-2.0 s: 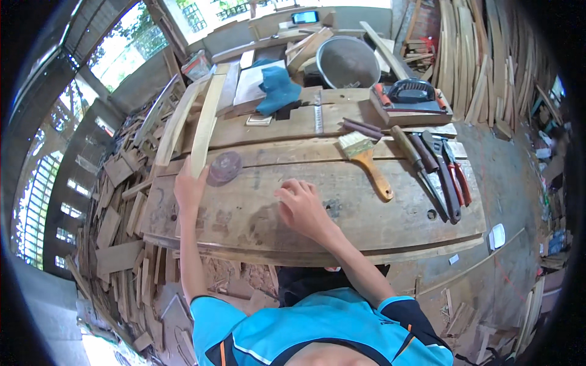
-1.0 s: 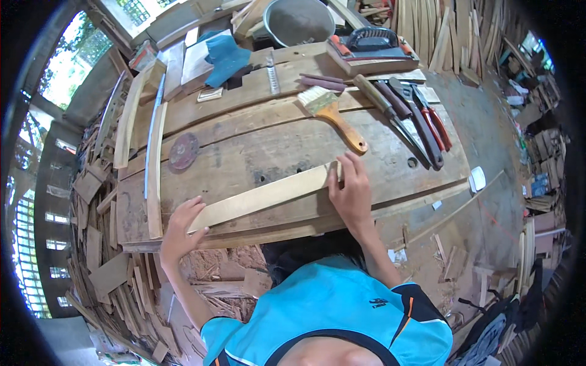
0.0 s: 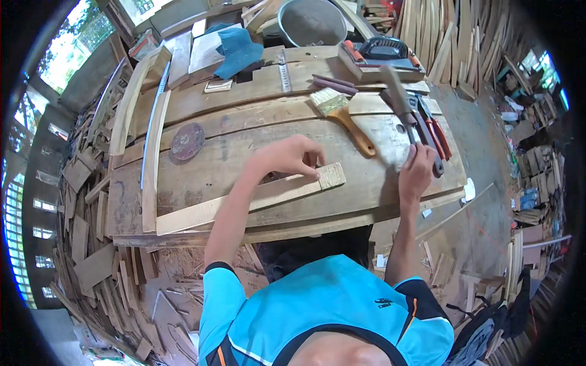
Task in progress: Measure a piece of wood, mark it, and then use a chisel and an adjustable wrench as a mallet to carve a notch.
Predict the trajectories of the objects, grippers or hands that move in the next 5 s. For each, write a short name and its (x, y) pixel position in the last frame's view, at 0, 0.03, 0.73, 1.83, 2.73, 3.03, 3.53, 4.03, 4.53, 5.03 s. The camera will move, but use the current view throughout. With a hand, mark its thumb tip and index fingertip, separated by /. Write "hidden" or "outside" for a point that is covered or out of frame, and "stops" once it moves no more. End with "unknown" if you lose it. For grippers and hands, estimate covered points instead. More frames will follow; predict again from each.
wooden-handled chisel: (406, 114) (409, 110) (375, 112) (325, 114) (298, 123) (272, 131) (239, 153) (252, 162) (309, 121) (276, 128)
left hand: (317, 176)/(321, 166) (316, 175)/(320, 165) (313, 169)/(306, 168) (311, 165)/(310, 163) (296, 159)/(301, 149) (203, 139)/(233, 91) (239, 190)/(255, 157) (270, 165)/(269, 151) (335, 128)/(324, 112) (295, 131)/(289, 116)
right hand: (411, 147)/(416, 145) (414, 145)/(419, 144) (366, 117)/(351, 140) (318, 115)/(306, 118) (288, 135)/(285, 127) (267, 145)/(264, 136) (261, 172)/(263, 162) (354, 136)/(354, 120) (429, 143)/(432, 139) (411, 146)/(425, 153)

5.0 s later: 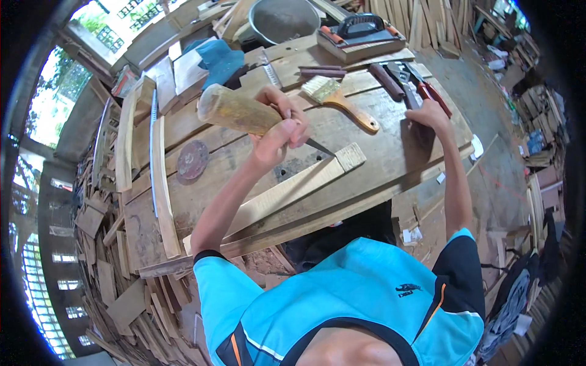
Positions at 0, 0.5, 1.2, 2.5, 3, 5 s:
wooden-handled chisel: (275, 124) (284, 137) (298, 126) (292, 125) (276, 166) (315, 155)
adjustable wrench: (411, 101) (406, 118) (264, 53) (330, 176) (399, 172) (393, 171)
left hand: (294, 122)/(284, 109) (309, 135)/(295, 120) (324, 119)/(309, 114) (318, 118)/(303, 110) (298, 168)/(280, 152) (331, 165)/(330, 154)
right hand: (410, 114)/(425, 117) (412, 119)/(414, 124) (440, 104)/(422, 64) (442, 175)/(433, 139) (396, 201)/(390, 194) (394, 198)/(392, 202)

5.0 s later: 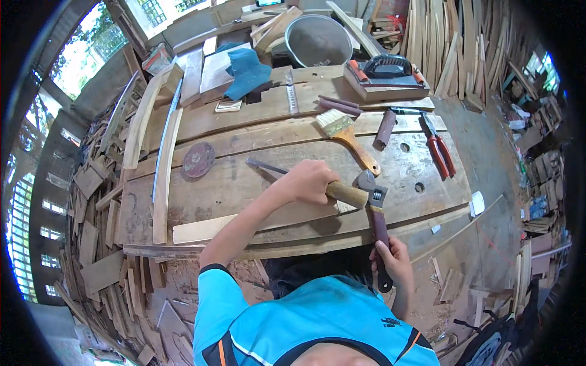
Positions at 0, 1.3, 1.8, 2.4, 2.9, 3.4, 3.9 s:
wooden-handled chisel: (313, 184) (310, 157) (243, 190) (250, 193) (256, 192) (260, 189) (289, 167)
left hand: (326, 197)/(327, 186) (336, 170)/(338, 147) (222, 169)/(226, 166) (227, 176)/(233, 178) (228, 175)/(235, 176) (239, 169)/(240, 170) (307, 150)/(291, 146)
right hand: (378, 241)/(376, 244) (380, 224)/(380, 224) (373, 229)/(372, 230) (372, 233)/(372, 232) (372, 231)/(372, 231) (371, 232)/(372, 232) (378, 231)/(380, 229)

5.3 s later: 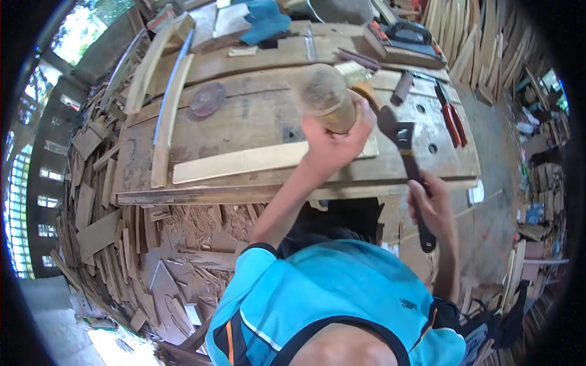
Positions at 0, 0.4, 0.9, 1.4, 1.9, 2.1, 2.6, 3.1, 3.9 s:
wooden-handled chisel: (340, 117) (295, 145) (269, 136) (279, 113) (317, 96) (322, 96) (340, 96) (351, 96) (359, 83)
adjustable wrench: (410, 167) (397, 180) (395, 182) (395, 182) (395, 182) (394, 181) (393, 181) (393, 181) (447, 128)
left hand: (363, 104)/(348, 93) (300, 126)/(277, 122) (227, 135)/(234, 115) (232, 94)/(229, 72) (292, 73)/(265, 38) (305, 69)/(285, 51) (329, 71)/(315, 59) (344, 73)/(330, 63) (369, 77)/(356, 57)
right hand: (413, 182)/(410, 178) (397, 192)/(392, 186) (394, 192)/(387, 188) (394, 192)/(388, 187) (394, 192)/(388, 187) (394, 192)/(388, 187) (394, 192)/(388, 188) (395, 192)/(388, 188) (449, 152)/(442, 140)

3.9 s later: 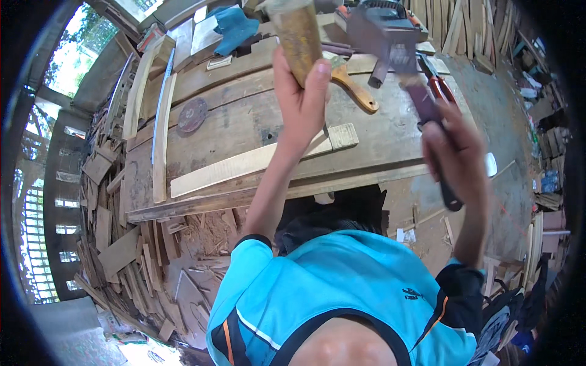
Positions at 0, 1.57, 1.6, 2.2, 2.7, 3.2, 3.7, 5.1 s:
wooden-handled chisel: (309, 73) (302, 79) (289, 83) (232, 150) (252, 127) (295, 90) (304, 78) (348, 81)
adjustable wrench: (421, 101) (381, 158) (379, 160) (378, 161) (378, 162) (375, 163) (378, 159) (456, 90)
left hand: (317, 64)/(302, 47) (324, 80)/(302, 52) (308, 80)/(286, 54) (189, 176)/(189, 139) (207, 149)/(211, 99) (284, 83)/(269, 43) (314, 72)/(299, 44) (371, 89)/(347, 45)
right hand: (427, 127)/(419, 114) (384, 169)/(379, 161) (382, 171)/(377, 163) (378, 172)/(374, 172) (377, 173)/(372, 170) (376, 174)/(371, 175) (379, 170)/(375, 169) (459, 125)/(452, 94)

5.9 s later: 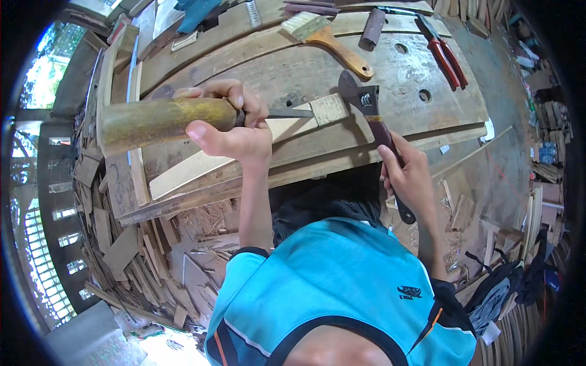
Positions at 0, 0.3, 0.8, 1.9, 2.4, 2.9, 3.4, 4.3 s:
wooden-handled chisel: (229, 115) (218, 140) (213, 125) (218, 118) (217, 116) (216, 116) (231, 93) (279, 54)
adjustable wrench: (380, 135) (381, 132) (382, 133) (382, 133) (383, 133) (382, 133) (385, 133) (427, 111)
left hand: (181, 132)/(193, 83) (174, 164)/(186, 134) (169, 158)/(182, 97) (178, 142)/(191, 87) (171, 138)/(190, 87) (172, 139)/(187, 87) (206, 111)/(217, 53) (254, 56)/(273, 22)
right hand: (382, 148)/(378, 134) (385, 147)/(381, 134) (384, 147)/(379, 133) (384, 147)/(379, 133) (384, 147)/(379, 132) (384, 148)/(380, 132) (384, 147)/(380, 132) (431, 124)/(423, 116)

